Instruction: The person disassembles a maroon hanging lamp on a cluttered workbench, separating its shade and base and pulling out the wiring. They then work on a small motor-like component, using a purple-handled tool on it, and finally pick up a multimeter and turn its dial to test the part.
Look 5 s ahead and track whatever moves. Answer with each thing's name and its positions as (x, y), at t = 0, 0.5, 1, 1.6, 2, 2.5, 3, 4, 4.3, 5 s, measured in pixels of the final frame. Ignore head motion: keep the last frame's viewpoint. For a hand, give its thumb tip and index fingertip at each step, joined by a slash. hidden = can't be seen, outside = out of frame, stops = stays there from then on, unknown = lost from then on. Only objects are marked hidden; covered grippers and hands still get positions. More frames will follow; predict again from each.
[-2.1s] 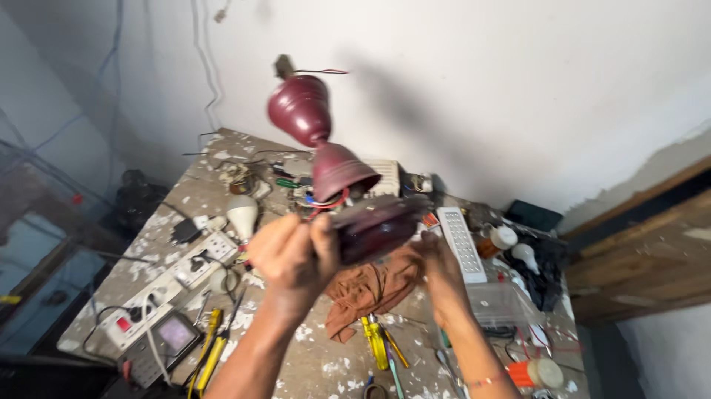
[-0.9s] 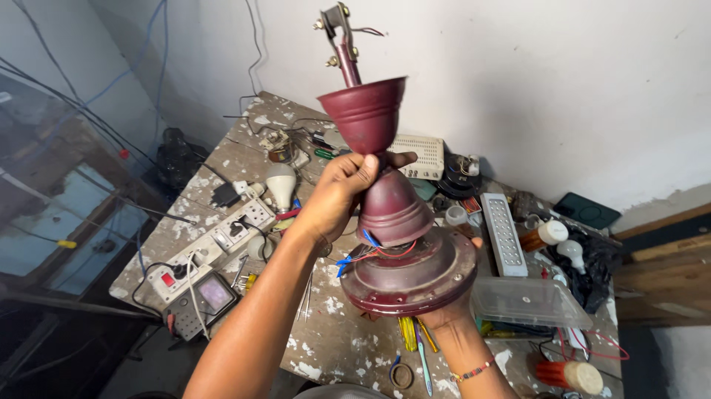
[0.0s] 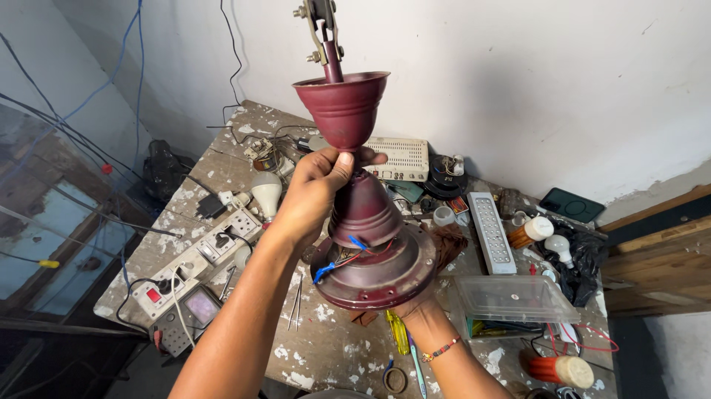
maroon ceiling fan motor with rod and canopies (lamp-like): (363, 211) (380, 198) (403, 184) (409, 184) (419, 202) (404, 184) (401, 182) (392, 185) (409, 156) (461, 157)
left hand: (349, 149)/(372, 156) (386, 142)/(399, 149) (425, 128)/(431, 131) (435, 140)/(442, 137) (434, 151)/(435, 154) (409, 149)/(413, 141) (430, 144)/(431, 138) (396, 123)/(405, 131) (366, 65)/(382, 74) (394, 42)/(408, 53)
right hand: (417, 225)/(372, 220) (418, 204)/(391, 205) (426, 221)/(410, 215) (450, 184)/(433, 197) (438, 228)/(427, 233) (441, 220)/(433, 216) (422, 176)/(416, 190) (434, 232)/(435, 255) (483, 199)/(476, 243) (525, 244)/(504, 293)

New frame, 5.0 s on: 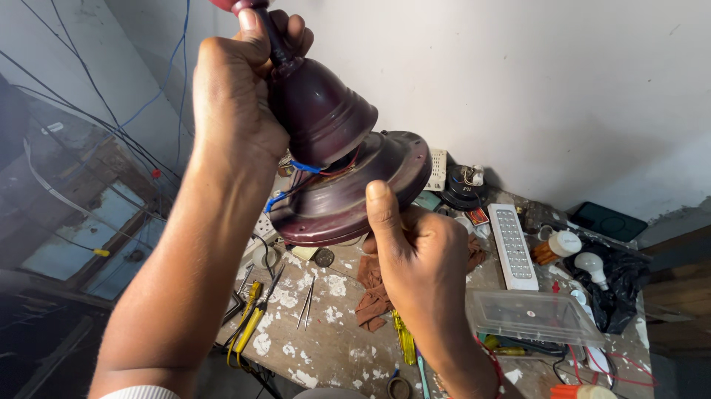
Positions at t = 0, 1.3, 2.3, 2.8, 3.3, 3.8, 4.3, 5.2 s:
maroon ceiling fan motor with rod and canopies (lamp-like): (320, 113) (319, 150) (360, 169) (370, 168) (363, 170) (351, 167) (359, 183) (349, 178)
left hand: (253, 6)/(275, 19) (290, 72)/(305, 90) (363, 110)/(375, 110) (368, 155)/(376, 152) (381, 169)/(389, 156) (387, 147)/(389, 99) (398, 141)/(390, 110) (390, 70)/(354, 66)
right hand: (375, 198)/(376, 254) (390, 202)/(377, 236) (405, 210)/(400, 227) (481, 112)/(472, 115) (383, 68)/(394, 38) (387, 71)/(400, 48) (397, 107)/(413, 64) (399, 211)/(394, 212)

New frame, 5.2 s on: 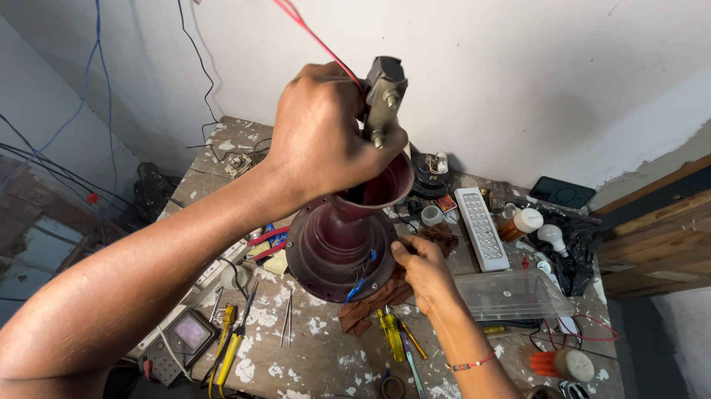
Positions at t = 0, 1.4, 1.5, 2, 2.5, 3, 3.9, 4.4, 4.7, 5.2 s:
maroon ceiling fan motor with rod and canopies (lamp-like): (344, 225) (302, 200) (304, 205) (296, 218) (301, 191) (307, 209) (352, 295) (386, 310) (418, 307) (604, 396)
left hand: (387, 128)/(349, 127) (343, 79)/(327, 79) (343, 88)/(328, 88) (347, 112)/(328, 108) (314, 87)/(297, 85) (298, 90)/(280, 109) (402, 163)/(379, 191) (496, 168)/(462, 189) (521, 230)/(524, 208) (488, 286)/(505, 272)
right hand: (393, 241)/(386, 241) (374, 211)/(369, 234) (375, 183)/(362, 200) (289, 315)/(295, 318) (362, 199)/(368, 198) (351, 245)/(348, 246) (352, 267)/(362, 246) (397, 265)/(401, 274) (442, 269)/(430, 275) outside/(643, 386)

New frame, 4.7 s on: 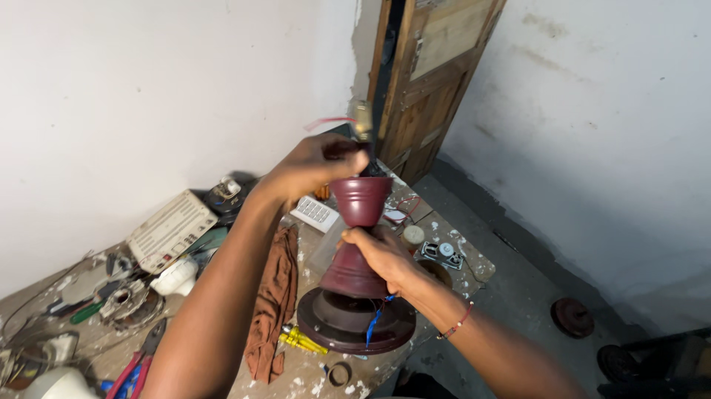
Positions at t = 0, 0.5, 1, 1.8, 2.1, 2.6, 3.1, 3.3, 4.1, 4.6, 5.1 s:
maroon ceiling fan motor with rod and canopies (lamp-like): (355, 269) (477, 212) (565, 237) (683, 299) outside outside outside outside outside outside outside
left hand: (364, 159)/(353, 148) (379, 212)/(379, 198) (510, 233)/(496, 221) (615, 255)/(619, 232) (708, 284)/outside outside outside outside outside outside outside
right hand: (346, 232)/(342, 244) (498, 183)/(484, 189) (596, 219)/(571, 222) outside/(710, 297) outside outside outside outside outside outside outside

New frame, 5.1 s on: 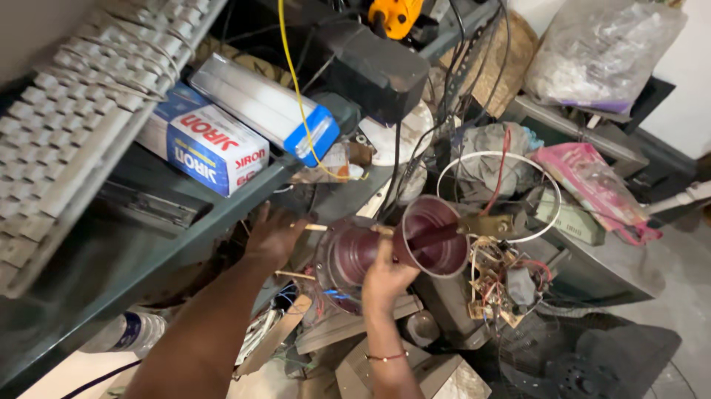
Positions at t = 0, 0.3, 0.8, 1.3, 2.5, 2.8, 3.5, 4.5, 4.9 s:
maroon ceiling fan motor with rod and canopies (lamp-like): (361, 255) (373, 255) (369, 249) (370, 248) (357, 215) (344, 197) (337, 186) (332, 198) (332, 195)
left hand: (297, 229)/(312, 213) (296, 249)/(309, 220) (293, 262)/(302, 225) (315, 269)/(330, 223) (323, 260)/(309, 232) (312, 251)/(299, 234) (309, 244)/(286, 198) (332, 222)/(307, 188) (336, 220)/(322, 201)
right hand: (389, 231)/(384, 225) (394, 232)/(392, 229) (387, 223)/(392, 216) (398, 216)/(402, 208) (377, 189)/(396, 184) (355, 173)/(378, 172) (302, 193)/(343, 169) (349, 216)/(352, 207) (345, 218)/(355, 208)

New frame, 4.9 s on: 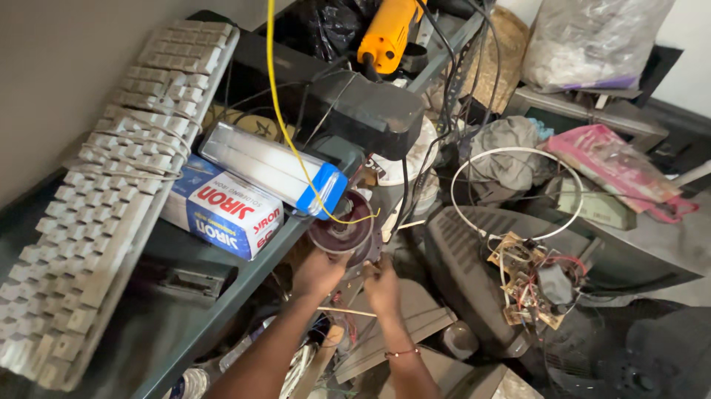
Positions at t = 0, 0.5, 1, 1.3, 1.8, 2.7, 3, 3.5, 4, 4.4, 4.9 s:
left hand: (354, 250)/(338, 232) (351, 285)/(327, 254) (370, 365)/(360, 295) (294, 359)/(245, 301) outside/(138, 338) unknown
right hand: (363, 248)/(371, 235) (381, 280)/(409, 258) (394, 295)/(411, 265) (363, 305)/(381, 262) (308, 369)/(309, 317) unknown

